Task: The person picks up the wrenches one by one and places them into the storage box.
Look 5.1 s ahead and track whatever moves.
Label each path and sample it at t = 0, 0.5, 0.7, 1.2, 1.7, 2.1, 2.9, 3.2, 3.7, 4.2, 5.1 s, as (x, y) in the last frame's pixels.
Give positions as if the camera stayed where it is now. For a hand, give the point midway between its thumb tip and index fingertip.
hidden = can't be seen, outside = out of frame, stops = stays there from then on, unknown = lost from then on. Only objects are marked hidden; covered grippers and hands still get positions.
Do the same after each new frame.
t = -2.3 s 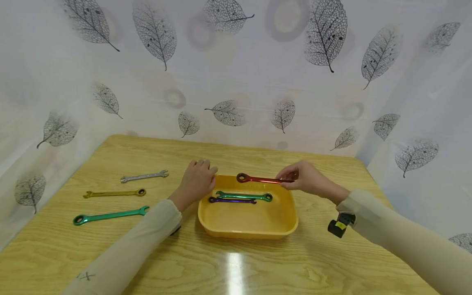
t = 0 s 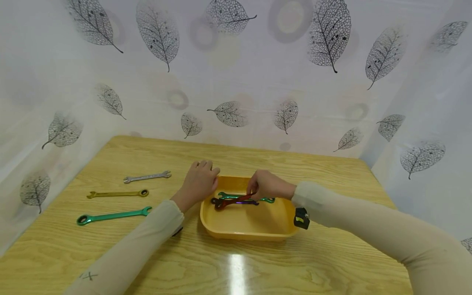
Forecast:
red wrench: (240, 198) (240, 199) (241, 199) (243, 201) (245, 202) (246, 204) (246, 205) stops
right hand: (250, 199) (249, 199) (250, 199) (250, 202) (252, 203) (253, 203) (254, 205) stops

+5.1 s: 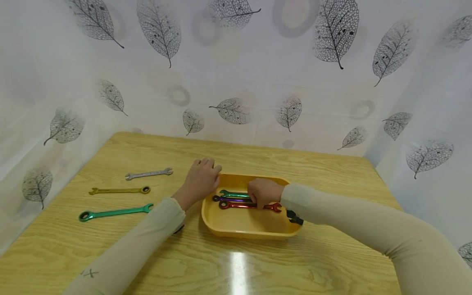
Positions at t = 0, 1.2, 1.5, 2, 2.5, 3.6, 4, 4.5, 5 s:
right hand: (260, 203) (258, 204) (259, 201) (259, 199) (264, 188) (290, 169) (290, 176) (287, 179) (286, 181)

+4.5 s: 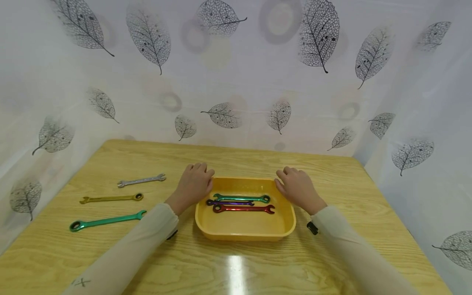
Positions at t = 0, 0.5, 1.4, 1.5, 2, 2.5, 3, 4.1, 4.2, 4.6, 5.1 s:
left hand: (210, 179) (210, 179) (210, 179) (210, 179) (210, 178) (215, 176) (213, 179) (169, 192) (166, 194) (153, 203) (138, 209)

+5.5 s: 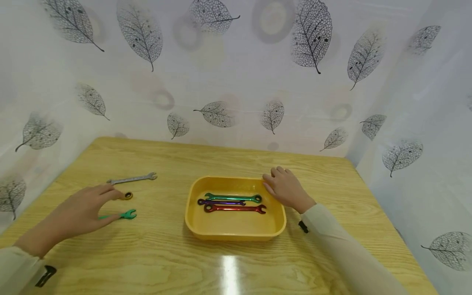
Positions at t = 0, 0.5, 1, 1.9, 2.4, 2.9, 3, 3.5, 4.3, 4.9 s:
left hand: (121, 211) (111, 218) (102, 221) (92, 226) stops

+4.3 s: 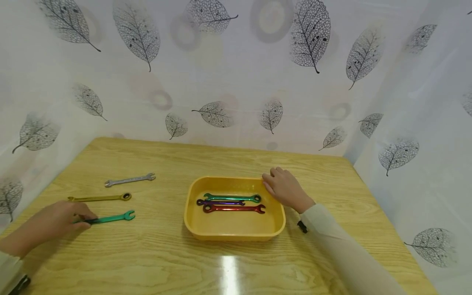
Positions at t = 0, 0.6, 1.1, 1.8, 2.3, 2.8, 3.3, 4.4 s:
large teal-green wrench: (97, 220) (97, 221) (97, 221) (97, 221) (97, 221) (97, 220) (98, 220) (108, 218)

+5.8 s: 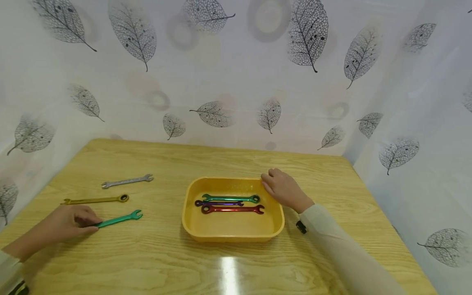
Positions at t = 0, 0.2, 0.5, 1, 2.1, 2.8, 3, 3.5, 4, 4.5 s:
large teal-green wrench: (105, 223) (105, 223) (103, 222) (105, 214) (135, 195) (179, 186) (189, 186) (212, 191) (228, 193) (235, 201)
left hand: (100, 228) (99, 229) (95, 229) (96, 219) (128, 201) (173, 190) (184, 190) (208, 195) (225, 197) (232, 204)

